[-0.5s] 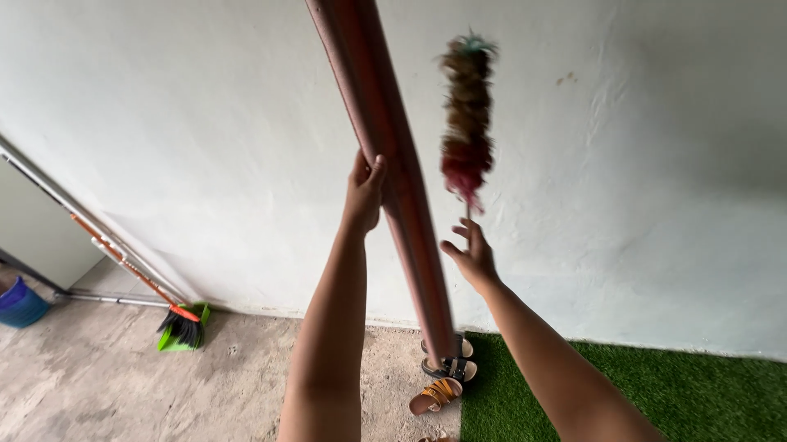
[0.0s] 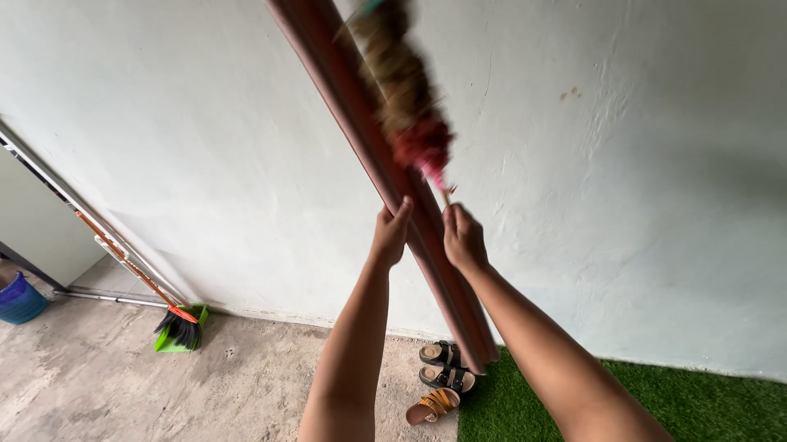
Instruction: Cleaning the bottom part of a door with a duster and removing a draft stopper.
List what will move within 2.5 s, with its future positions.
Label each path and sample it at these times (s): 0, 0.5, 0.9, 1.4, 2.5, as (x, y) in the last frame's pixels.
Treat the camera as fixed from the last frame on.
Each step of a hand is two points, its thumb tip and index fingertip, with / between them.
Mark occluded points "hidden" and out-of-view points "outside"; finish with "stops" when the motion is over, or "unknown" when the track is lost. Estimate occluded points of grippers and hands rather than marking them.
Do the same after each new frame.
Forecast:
long reddish-brown draft stopper: (393, 184) (286, 135) (316, 125) (262, 122) (299, 138)
multicolored feather duster: (412, 110) (471, 298) (394, 192) (468, 218) (379, 214)
left hand: (408, 200)/(411, 197) (300, 150)/(304, 147) (327, 142)/(332, 134) (258, 119)/(257, 112) (315, 173)/(323, 162)
right hand: (448, 212)/(445, 214) (533, 333)/(533, 334) (461, 260)/(456, 261) (516, 281)/(515, 285) (446, 277)/(438, 263)

